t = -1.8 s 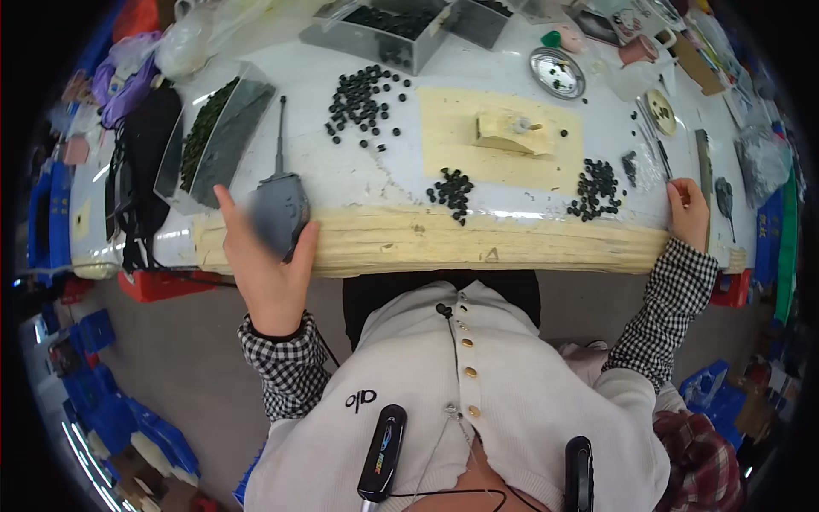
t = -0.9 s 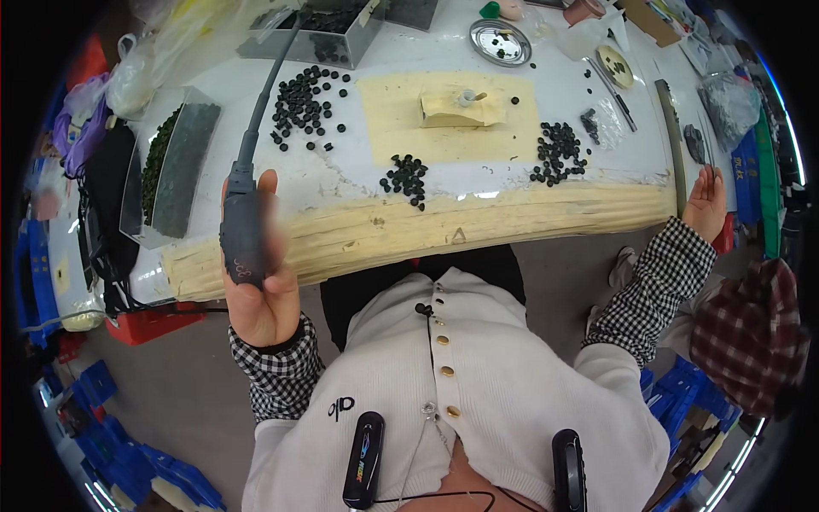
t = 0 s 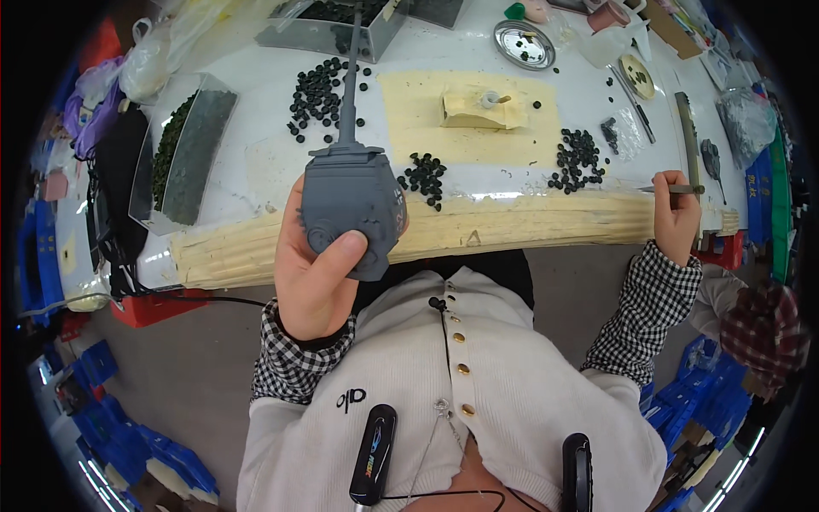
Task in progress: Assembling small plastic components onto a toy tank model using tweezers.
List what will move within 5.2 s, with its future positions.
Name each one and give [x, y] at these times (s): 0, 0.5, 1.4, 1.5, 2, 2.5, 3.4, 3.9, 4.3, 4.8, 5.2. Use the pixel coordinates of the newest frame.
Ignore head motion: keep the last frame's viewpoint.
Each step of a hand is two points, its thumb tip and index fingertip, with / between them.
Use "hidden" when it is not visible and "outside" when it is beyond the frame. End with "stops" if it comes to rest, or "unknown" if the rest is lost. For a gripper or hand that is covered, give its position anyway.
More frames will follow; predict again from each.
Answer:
gray toy tank turret: [351, 205] [370, 181] [370, 172] [382, 169] [417, 167] [409, 167] [407, 170] [393, 174] stops
metal tweezers: [672, 189] [617, 220] [575, 195] [581, 197] [530, 233] [530, 181] [533, 180] [521, 206] [526, 209] stops
left hand: [352, 232]/[341, 161] [395, 217]/[362, 140] [397, 211]/[337, 132] [404, 208]/[387, 165] [416, 195]/[423, 188] [401, 192]/[420, 193] [396, 191]/[414, 157] [401, 196]/[364, 111] stops
right hand: [661, 176]/[657, 176] [590, 197]/[587, 181] [543, 185]/[544, 170] [540, 186]/[542, 169] [461, 230]/[460, 199] [487, 186]/[464, 174] [489, 190]/[474, 172] [482, 216]/[472, 194] [473, 222]/[471, 196] stops

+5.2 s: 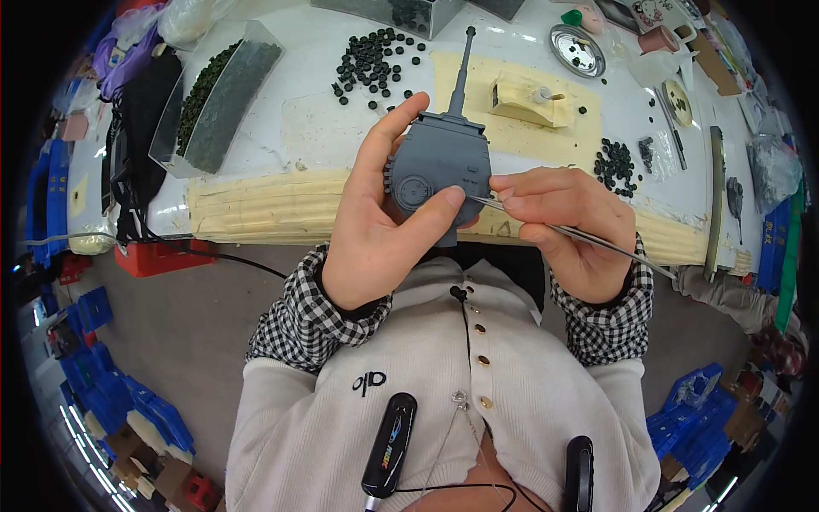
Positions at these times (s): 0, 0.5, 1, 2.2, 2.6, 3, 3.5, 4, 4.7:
gray toy tank turret: [439, 169] [439, 167] [426, 138] [443, 136] [438, 134] [433, 131] [441, 130] [455, 140] hidden
metal tweezers: [569, 233] [569, 234] [603, 144] [596, 177] [596, 176] [620, 144] [627, 147] [589, 162] [587, 161]
thin glue applicator needle: [555, 97] [555, 97] [555, 97] [528, 155] [527, 154] [570, 86] [567, 99] [526, 150] [524, 148]
left hand: [451, 190]/[426, 101] [450, 189]/[422, 98] [440, 151]/[404, 73] [463, 152]/[426, 72] unknown
right hand: [511, 232]/[514, 207] [508, 234]/[511, 205] [569, 103]/[578, 88] [538, 154]/[539, 140] [538, 150]/[541, 141] [585, 84]/[594, 83] [578, 101]/[588, 96] [535, 134]/[536, 129] [540, 134]/[533, 132]

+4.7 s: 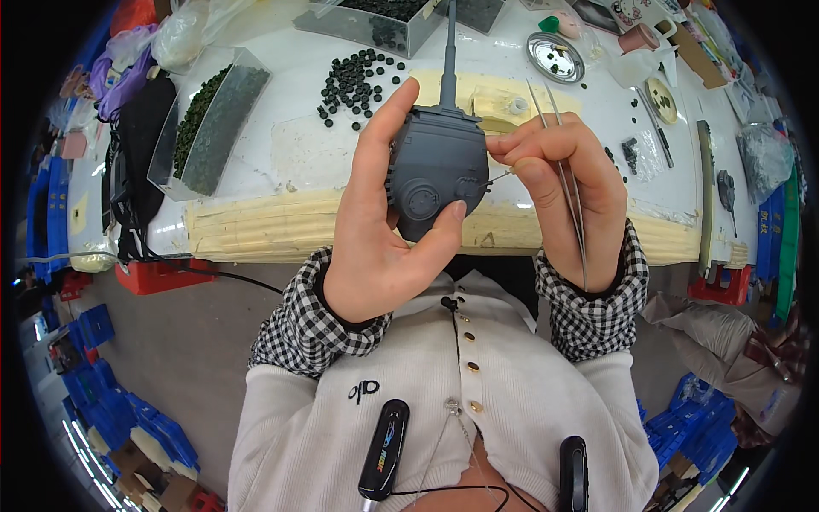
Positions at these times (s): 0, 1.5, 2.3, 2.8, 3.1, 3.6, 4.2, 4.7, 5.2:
gray toy tank turret: hidden [401, 151] [373, 130] [377, 128] [378, 129] [384, 137] [404, 123] [416, 107] [421, 108]
metal tweezers: [567, 182] [566, 138] [576, 143] [583, 142] [587, 144] [606, 197] [589, 189] [588, 209] [590, 163]
thin glue applicator needle: [507, 173] [532, 104] [532, 100] [536, 103] [539, 105] [533, 102] stops
right hand: [520, 160]/[515, 157] [536, 97]/[549, 92] [532, 106]/[555, 97] [541, 108]/[563, 101] [542, 110]/[565, 101] [563, 185]/[566, 161] [551, 180]/[550, 174] [526, 191]/[533, 172] [561, 151]/[536, 160]

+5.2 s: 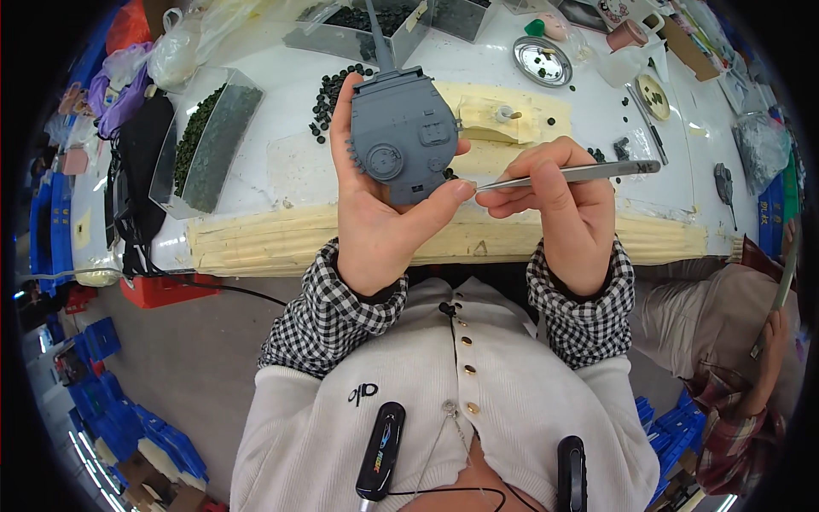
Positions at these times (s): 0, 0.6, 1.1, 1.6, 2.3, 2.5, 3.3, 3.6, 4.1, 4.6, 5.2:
gray toy tank turret: [402, 132] [398, 131] [432, 128] [440, 136] [439, 134] [436, 134] [437, 136] [425, 132] [432, 135] [454, 144] [452, 144]
metal tweezers: [569, 174] [565, 169] [564, 239] [563, 233] [559, 236] [552, 239] [579, 224] [600, 165] [568, 150] [588, 198] [572, 198]
thin glue applicator needle: [514, 115] [514, 115] [514, 115] [514, 115] [514, 115] [514, 115] [514, 115] [514, 115] [518, 112] [506, 173] [492, 169]
left hand: [463, 188]/[355, 80] [454, 178]/[351, 83] [392, 144]/[375, 93] [427, 170]/[384, 104] [428, 166]/[387, 100] [433, 168]/[388, 100] [430, 158]/[407, 107] [409, 150]/[407, 106] [410, 148]/[415, 109] [428, 153]/[441, 114] [430, 156]/[436, 114]
right hand: [539, 164]/[516, 175] [545, 153]/[516, 165] [501, 227]/[500, 197] [491, 224]/[500, 191] [483, 221]/[490, 192] [477, 220]/[485, 191] [518, 206]/[523, 176] [563, 114]/[569, 101] [529, 116]/[541, 104] [523, 168]/[533, 149] [504, 168]/[514, 148]

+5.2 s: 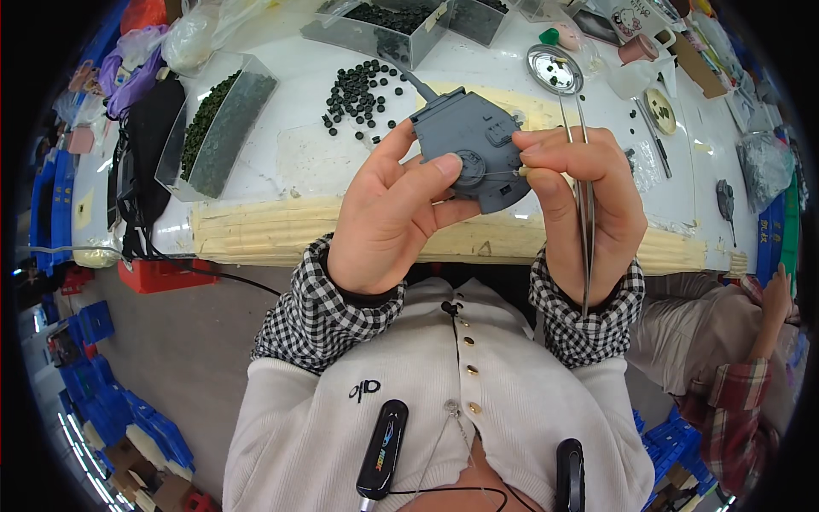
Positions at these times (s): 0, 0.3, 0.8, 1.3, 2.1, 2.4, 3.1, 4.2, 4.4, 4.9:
gray toy tank turret: [470, 145] [468, 145] [447, 138] [455, 139] [469, 150] [455, 141] [418, 118] [438, 109] stops
metal tweezers: [584, 205] [583, 204] [610, 164] [619, 185] [572, 198] [571, 197] [574, 146] [538, 202] stops
thin glue applicator needle: [509, 172] [508, 168] [559, 104] [553, 131] [500, 179] [501, 176] [526, 106] hidden hidden hidden
left hand: [449, 155]/[454, 115] [449, 155]/[454, 115] [431, 154]/[427, 105] [431, 154]/[422, 96] [446, 169]/[434, 101] unknown
right hand: [520, 171]/[532, 153] [519, 169]/[531, 151] [579, 104]/[585, 102] [569, 131]/[575, 122] [511, 169]/[520, 158] [512, 168]/[520, 157] [546, 103]/[554, 98] [465, 179]/[478, 130] stops

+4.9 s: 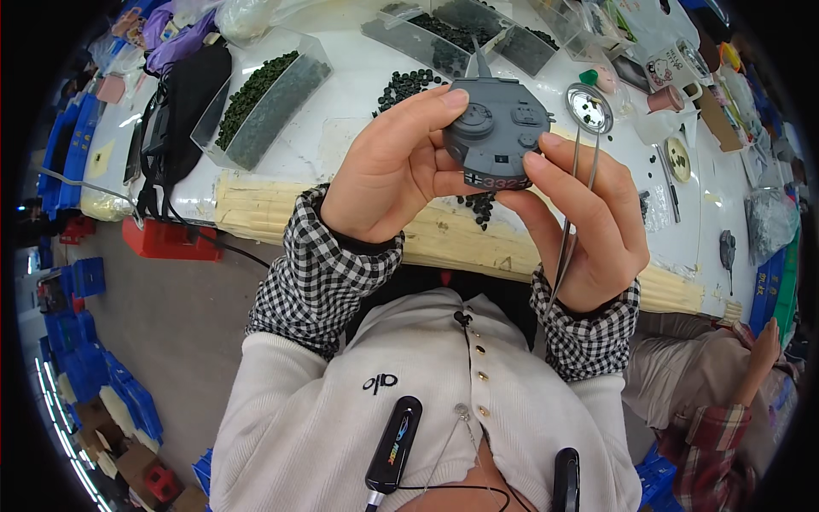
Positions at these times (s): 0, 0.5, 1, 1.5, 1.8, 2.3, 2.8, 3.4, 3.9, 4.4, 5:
gray toy tank turret: [496, 129] [499, 129] [500, 128] [502, 128] [502, 127] [501, 129] [456, 169] [486, 195] [514, 198] [513, 191] [508, 178]
metal tweezers: [571, 220] [574, 220] [576, 220] [577, 220] [578, 220] [586, 217] [629, 251] [609, 249] [611, 239] [616, 199] [633, 215]
left hand: [444, 88]/[491, 99] [448, 91]/[493, 98] [450, 91]/[493, 99] [447, 84]/[495, 99] [450, 86]/[494, 101] [443, 83]/[498, 97] [422, 140]/[432, 107] [469, 186]/[478, 136] [503, 185]/[509, 200] [505, 189]/[508, 196] [500, 201]/[504, 171]

